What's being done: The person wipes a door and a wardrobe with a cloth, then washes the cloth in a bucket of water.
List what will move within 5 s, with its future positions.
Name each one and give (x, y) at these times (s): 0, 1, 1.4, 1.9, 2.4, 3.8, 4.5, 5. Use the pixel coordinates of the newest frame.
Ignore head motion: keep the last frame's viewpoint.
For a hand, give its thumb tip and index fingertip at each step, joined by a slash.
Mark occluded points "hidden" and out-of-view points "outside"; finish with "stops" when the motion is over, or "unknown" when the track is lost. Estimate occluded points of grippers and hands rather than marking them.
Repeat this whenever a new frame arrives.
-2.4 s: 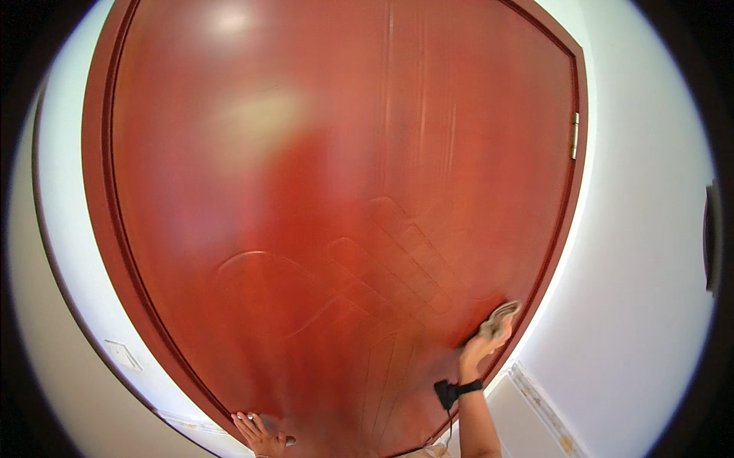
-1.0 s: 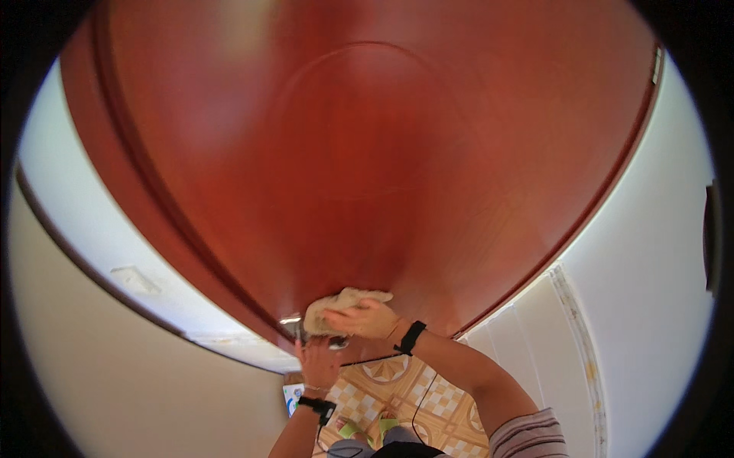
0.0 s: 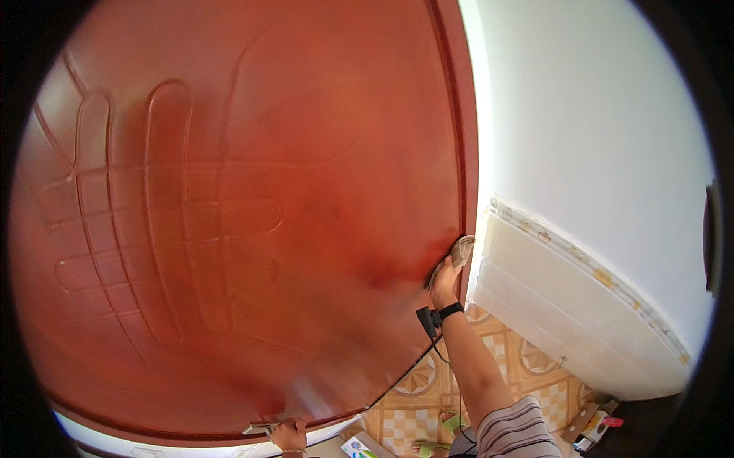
beige cleaning cloth: (456, 254) (389, 267) (419, 264) (305, 392) (303, 399) (294, 376) (462, 252) (322, 396)
left hand: (297, 420)/(297, 423) (296, 445)/(268, 447) (301, 422)/(274, 431) (286, 421)/(271, 430) (291, 423)/(271, 428) stops
right hand: (444, 256)/(453, 248) (383, 276)/(397, 252) (403, 273)/(405, 262) (314, 392)/(300, 400) (310, 400)/(294, 408) (302, 371)/(289, 385) (450, 258)/(457, 248) (326, 399)/(323, 397)

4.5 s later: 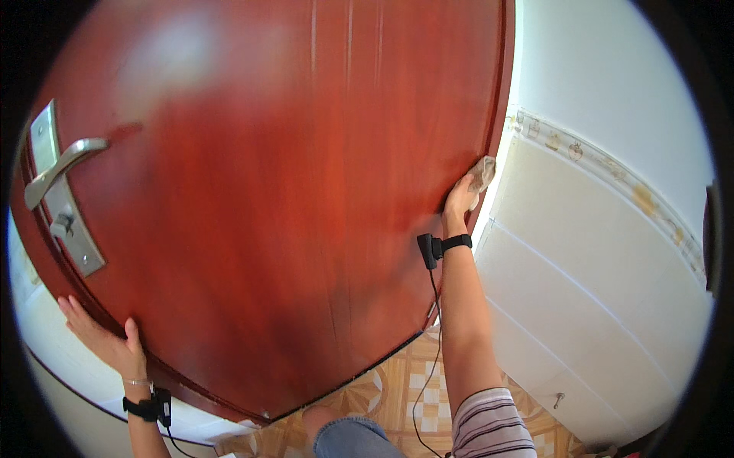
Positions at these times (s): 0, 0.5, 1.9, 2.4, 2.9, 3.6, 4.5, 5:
beige cleaning cloth: (482, 175) (201, 287) (229, 369) (370, 221) (282, 304) (459, 239) (274, 334) (303, 316)
left hand: (129, 314)/(70, 295) (125, 309)/(76, 289) (134, 318)/(86, 283) (133, 313)/(77, 292) (130, 311)/(77, 292) (127, 311)/(74, 294) (134, 305)/(77, 290) (125, 312)/(73, 294)
right hand: (468, 175)/(474, 175) (206, 308)/(203, 279) (238, 377)/(216, 377) (363, 233)/(382, 215) (275, 308)/(301, 289) (448, 239)/(454, 236) (261, 342)/(279, 323) (306, 328)/(293, 319)

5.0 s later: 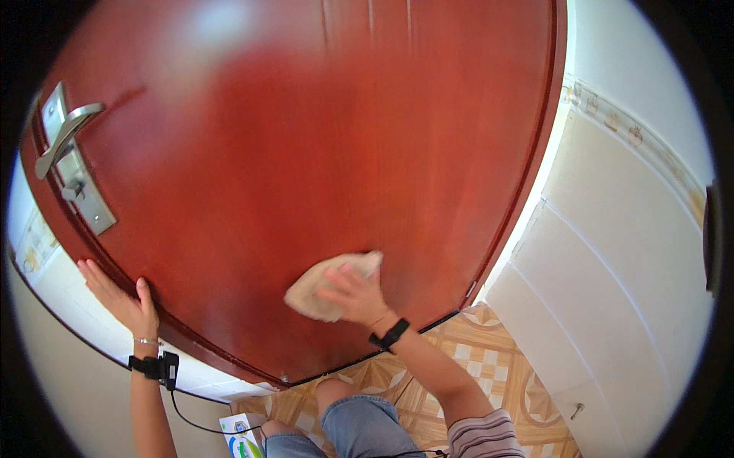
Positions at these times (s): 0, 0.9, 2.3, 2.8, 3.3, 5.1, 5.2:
beige cleaning cloth: (330, 285) (483, 279) (432, 243) (443, 319) (379, 345) (352, 359) (367, 342)
left hand: (139, 274)/(89, 259) (124, 279)/(85, 262) (125, 277)/(85, 260) (125, 271)/(85, 254) (135, 276)/(87, 259) (142, 279)/(91, 259) (144, 276)/(91, 259)
right hand: (332, 298)/(319, 288) (477, 277)/(477, 277) (420, 261)/(439, 245) (441, 315)/(433, 311) (399, 330)/(384, 331) (370, 345)/(358, 346) (383, 323)/(368, 322)

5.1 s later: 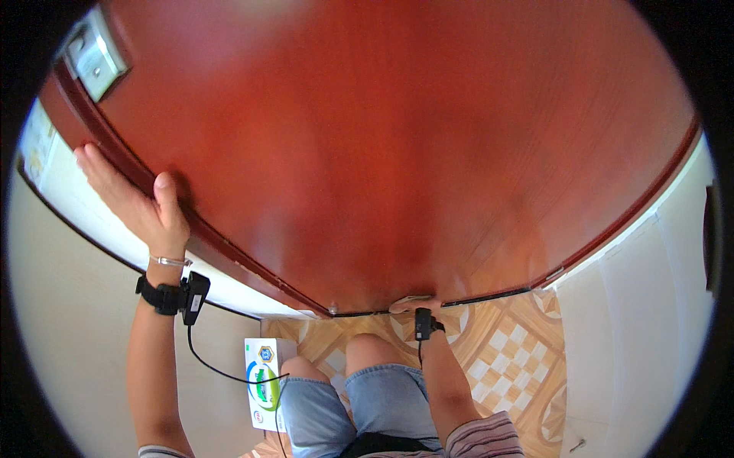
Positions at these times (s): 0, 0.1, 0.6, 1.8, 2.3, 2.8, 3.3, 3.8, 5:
beige cleaning cloth: (411, 302) (438, 291) (368, 206) (345, 246) (367, 308) (384, 308) (459, 258) (459, 67) (561, 260)
left hand: (160, 173)/(87, 150) (165, 169)/(88, 150) (171, 161)/(88, 143) (173, 159)/(86, 141) (175, 162)/(87, 146) (164, 171)/(89, 148) (161, 172)/(86, 150) unknown
right hand: (436, 293)/(421, 289) (463, 275)/(445, 269) (349, 221)/(366, 193) (352, 252)/(327, 242) (375, 313)/(354, 309) (376, 318)/(361, 314) (471, 281)/(450, 274) (467, 84)/(464, 9) (559, 242)/(554, 243)

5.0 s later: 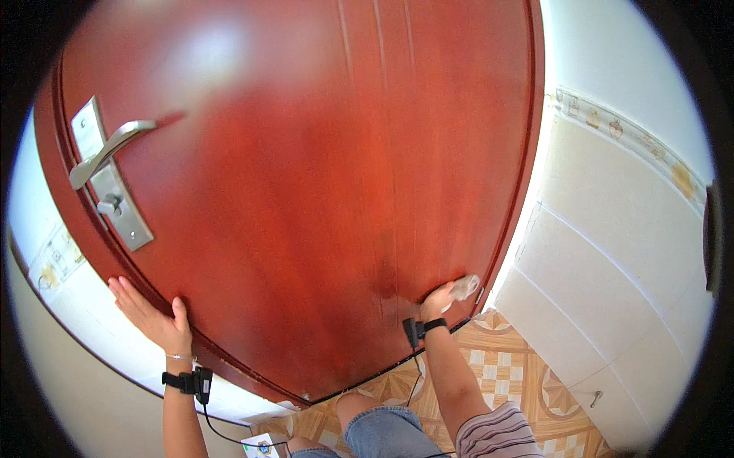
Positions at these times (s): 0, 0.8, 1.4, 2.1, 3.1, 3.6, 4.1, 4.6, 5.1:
beige cleaning cloth: (462, 287) (221, 204) (361, 119) (430, 113) (279, 196) (342, 201) (391, 206) (389, 282) (289, 389)
left hand: (170, 298)/(117, 283) (186, 295)/(134, 278) (184, 299)/(137, 282) (169, 300)/(123, 283) (184, 295)/(135, 277) (196, 296)/(140, 275) (192, 292)/(135, 271) outside unknown
right hand: (452, 276)/(452, 279) (226, 241)/(207, 207) (348, 146)/(346, 110) (445, 125)/(442, 110) (298, 209)/(264, 203) unknown

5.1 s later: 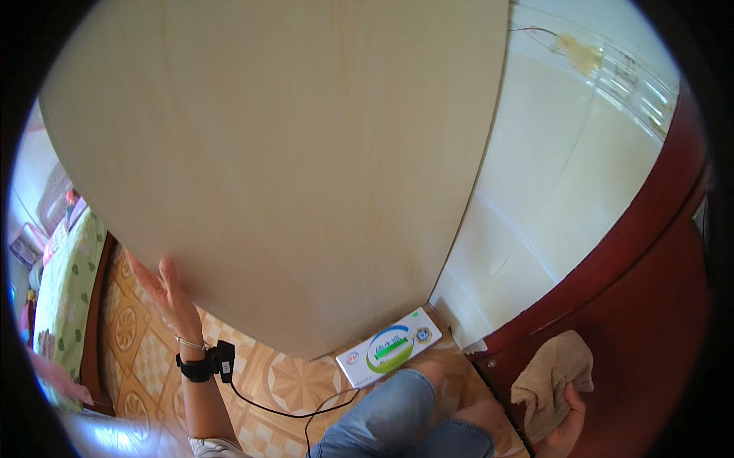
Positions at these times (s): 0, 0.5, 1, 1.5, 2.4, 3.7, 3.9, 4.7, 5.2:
beige cleaning cloth: (552, 380) (553, 364) (538, 393) hidden hidden hidden hidden hidden hidden
left hand: (158, 263)/(133, 252) (143, 307)/(145, 301) (192, 331)/(184, 319) unknown
right hand: (576, 388)/(563, 375) (575, 370)/(556, 353) (564, 399)/(534, 396) unknown

